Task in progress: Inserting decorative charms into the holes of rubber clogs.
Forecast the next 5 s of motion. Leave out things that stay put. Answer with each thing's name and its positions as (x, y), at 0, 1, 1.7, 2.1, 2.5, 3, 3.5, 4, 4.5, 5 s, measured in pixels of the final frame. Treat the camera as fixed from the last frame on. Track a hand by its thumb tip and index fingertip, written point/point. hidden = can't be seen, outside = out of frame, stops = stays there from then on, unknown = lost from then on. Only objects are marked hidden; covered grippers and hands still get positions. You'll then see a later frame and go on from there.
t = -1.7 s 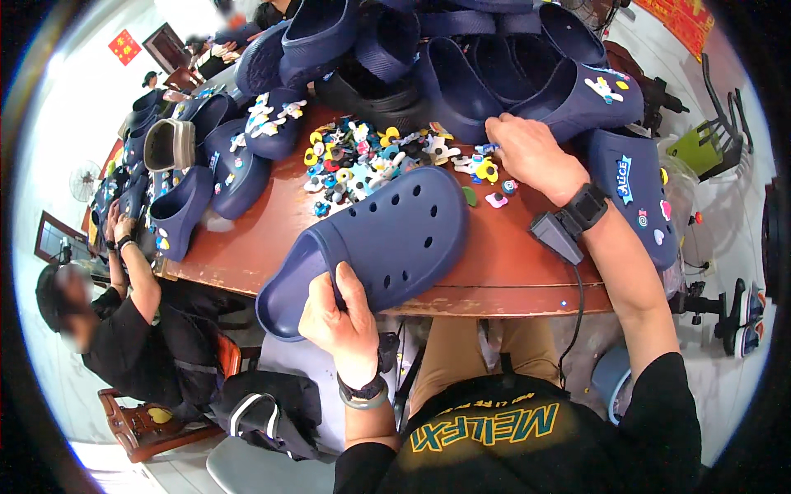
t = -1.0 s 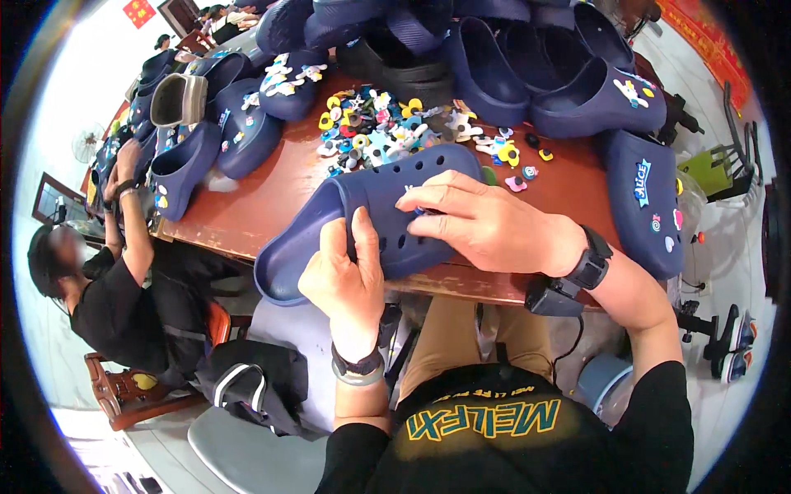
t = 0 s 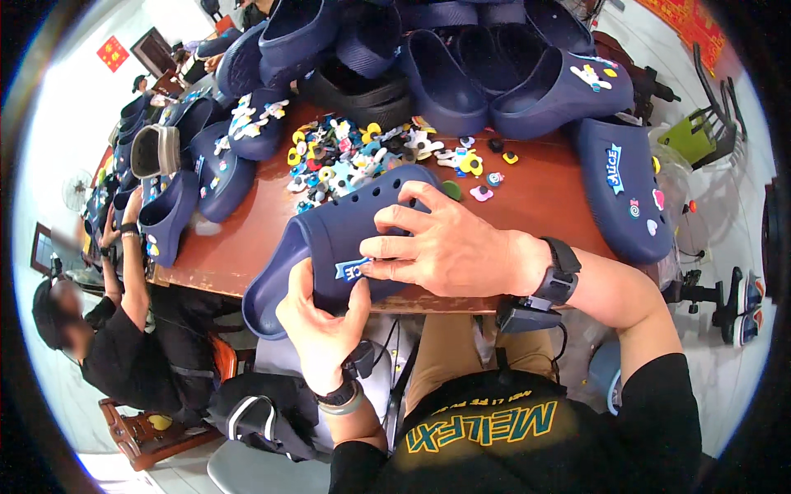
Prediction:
navy blue rubber clog: (346, 245) (353, 255) (351, 257) (348, 262) (344, 263) (354, 256) (352, 256) (354, 254) (351, 259) (349, 262)
blue Alice banner charm: (360, 268) (369, 285) (377, 278) stops
small white charm: hidden hidden (376, 160) (344, 201) (338, 216) (349, 216) stops
left hand: (355, 279)/(333, 254) (375, 290)/(355, 272) (382, 283)/(356, 267) (382, 286)/(357, 275) (382, 284)/(353, 277) (378, 286)/(353, 270) stops
right hand: (402, 275)/(376, 268) (429, 148)/(421, 124) (396, 167)/(383, 158) (366, 210)/(348, 196) (365, 223)/(348, 221) (409, 122)/(409, 122) (419, 166)/(415, 148) (417, 153)/(412, 137) (409, 201)/(391, 198) (405, 210)/(399, 211)

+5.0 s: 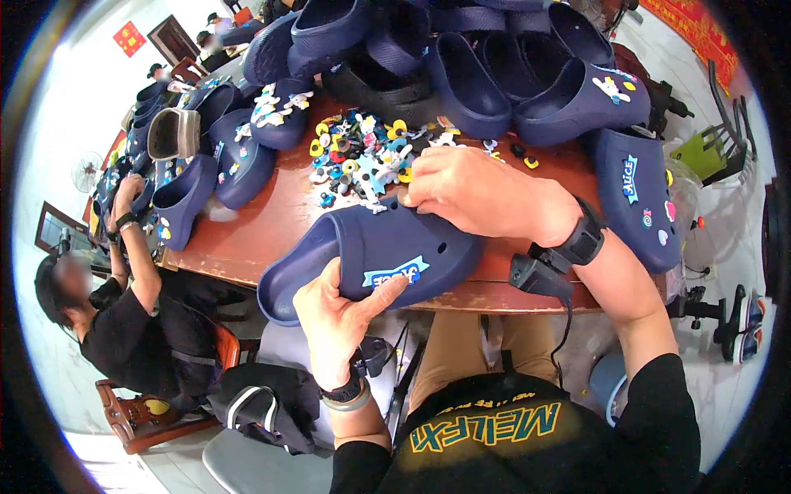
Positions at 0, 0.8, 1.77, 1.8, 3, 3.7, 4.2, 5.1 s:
left hand: (399, 281)/(376, 263) (400, 280)/(375, 259) (399, 279)/(374, 260) (398, 279)/(373, 260) (396, 278)/(380, 258) (396, 278)/(377, 254) (396, 276)/(377, 252) (393, 269)/(375, 246)
right hand: (430, 207)/(424, 207) (449, 215)/(418, 209) (451, 226)/(421, 215) (449, 226)/(421, 216) (411, 207)/(410, 195) (416, 210)/(402, 204) (424, 198)/(416, 187) (443, 166)/(422, 162)

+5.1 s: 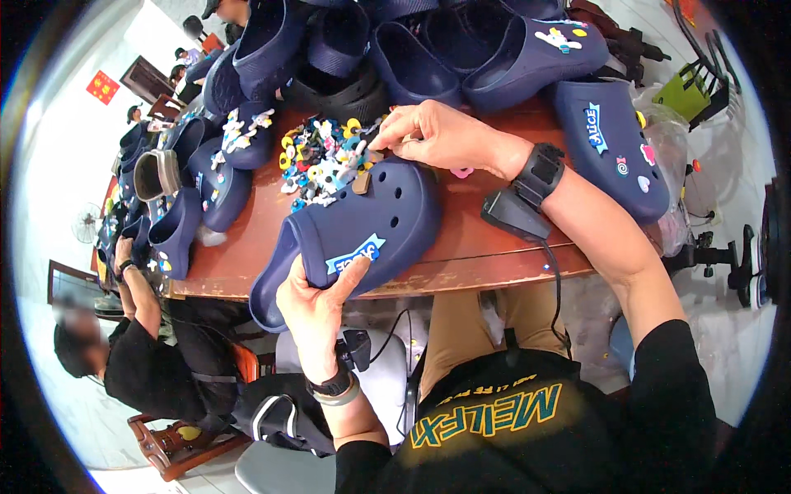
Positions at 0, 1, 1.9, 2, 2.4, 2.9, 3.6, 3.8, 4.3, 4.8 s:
pink flip-flop charm: hidden hidden hidden hidden hidden (417, 139) (386, 175) (388, 181) (382, 178) (395, 178)
right hand: (395, 154)/(374, 155) (359, 188)/(356, 180) (388, 145)/(403, 145) (411, 116)/(421, 122) (425, 130)/(424, 125) (416, 145)/(415, 139) (399, 179)/(391, 167) (411, 182)/(397, 180) (390, 178)/(387, 173) (402, 186)/(404, 173)

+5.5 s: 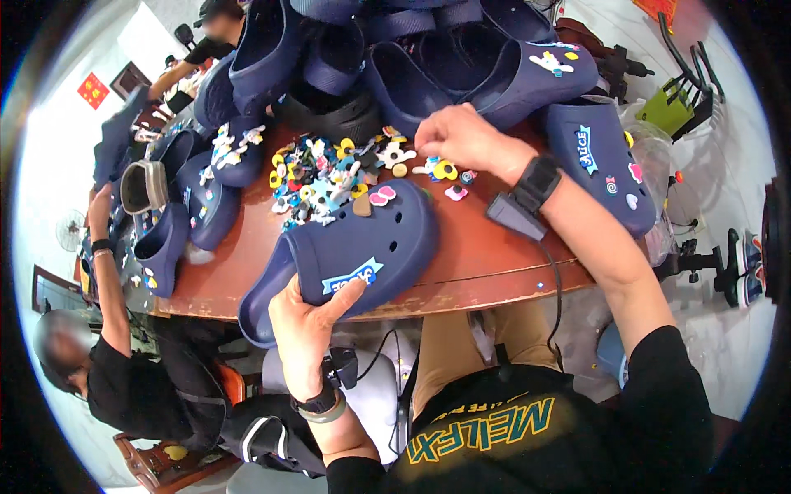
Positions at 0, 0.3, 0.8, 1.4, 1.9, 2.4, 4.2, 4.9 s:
navy blue rubber clog: (339, 256) (335, 261) (340, 259) (356, 254) (365, 251) (362, 254) (351, 252) (349, 251)
round cream charm: (399, 169) (399, 169) (407, 160) (404, 213) stops
left hand: (357, 282)/(341, 271) (355, 288)/(340, 273) (360, 283)/(344, 269) (367, 278)/(345, 266) (370, 275)/(342, 272) (373, 278)/(344, 273) (366, 277)/(347, 266) (364, 279)/(346, 266)
right hand: (424, 152)/(423, 150) (401, 167)/(402, 164) (418, 162)/(412, 163) (428, 222)/(426, 213) (446, 238)/(432, 215) (418, 207)/(417, 194) (402, 221)/(372, 190) (458, 197)/(459, 189)

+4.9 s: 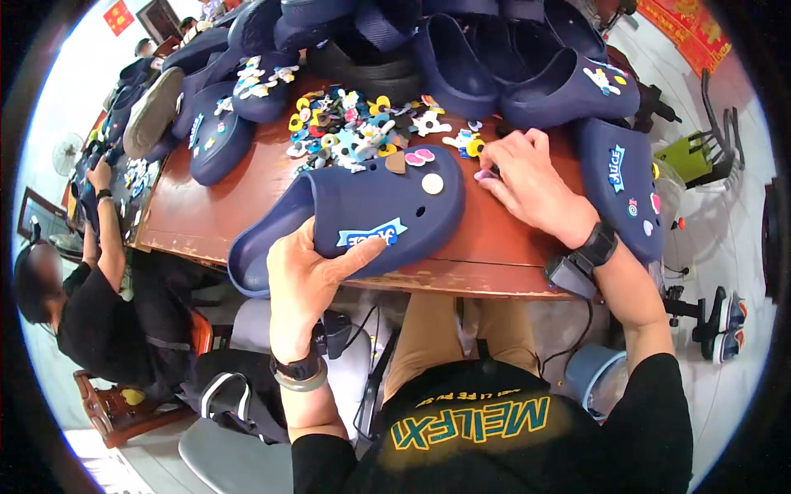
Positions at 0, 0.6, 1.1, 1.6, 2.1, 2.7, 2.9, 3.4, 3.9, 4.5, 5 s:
navy blue rubber clog: (350, 216) (349, 221) (343, 221) (342, 225) (308, 288) (331, 386) stops
blue Alice banner charm: (372, 235) (372, 233) (372, 234) (373, 236) (334, 304) (344, 382) (347, 385) (345, 395) stops
small white charm: (356, 168) (359, 166) (359, 166) (359, 168) (277, 247) (318, 367) (321, 370) (319, 375) hidden hidden hidden
brown charm: (395, 163) (396, 162) (393, 162) (396, 164) (308, 212) (328, 356) (330, 358) (329, 362) (329, 362) (329, 362) hidden
pink flip-flop charm: (419, 157) (419, 157) (412, 157) (417, 158) (319, 195) (330, 348) (333, 351) (332, 359) stops
round cream charm: (433, 184) (431, 182) (425, 183) (431, 185) (353, 214) (341, 353) (344, 355) (344, 364) stops
pink and orange charm: (484, 175) (423, 207) (423, 208) (419, 208) (359, 247) (346, 363) (351, 367) (348, 375) stops
left hand: (376, 242)/(357, 225) (383, 240)/(357, 224) (383, 242)/(351, 226) (385, 242)/(349, 236) (354, 301)/(330, 286) (349, 384)/(342, 385) (352, 389)/(346, 388) (309, 355)/(309, 362) (316, 278)/(308, 284) unknown
right hand: (482, 181)/(485, 173) (446, 228)/(440, 218) (456, 250)/(433, 223) (462, 247)/(446, 245) (459, 308)/(451, 315) (458, 308)/(453, 311) (461, 310)/(456, 313) (449, 319)/(450, 312) (409, 298)/(406, 296) (368, 279)/(368, 273) (357, 297)/(358, 295)

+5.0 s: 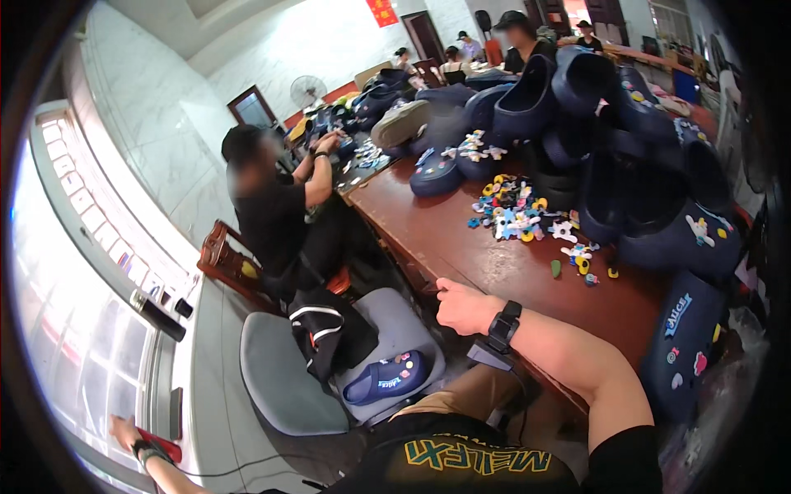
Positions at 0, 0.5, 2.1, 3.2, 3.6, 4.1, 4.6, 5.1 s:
red thermos bottle: (158, 446) (149, 348) (469, 245) (537, 356) (555, 333) (547, 328) (514, 367) (534, 346)
red thermos lid with cream stopper: (127, 431) (117, 323) (396, 163) (494, 254) (496, 255) (499, 254) (501, 256) (490, 256)
left hand: (126, 419)/(114, 415) (130, 324)/(116, 306) (353, 138)/(386, 125) (487, 240)/(490, 238) (487, 243)/(492, 244) (490, 243)/(482, 250) (492, 247)/(492, 245) (482, 246)/(491, 237)
right hand: (455, 321)/(457, 321) (451, 320)/(454, 320) (438, 289)/(452, 206) (476, 309)/(432, 231) (458, 272)/(377, 194) (422, 257)/(337, 190) (440, 296)/(407, 230) (491, 264)/(471, 197)

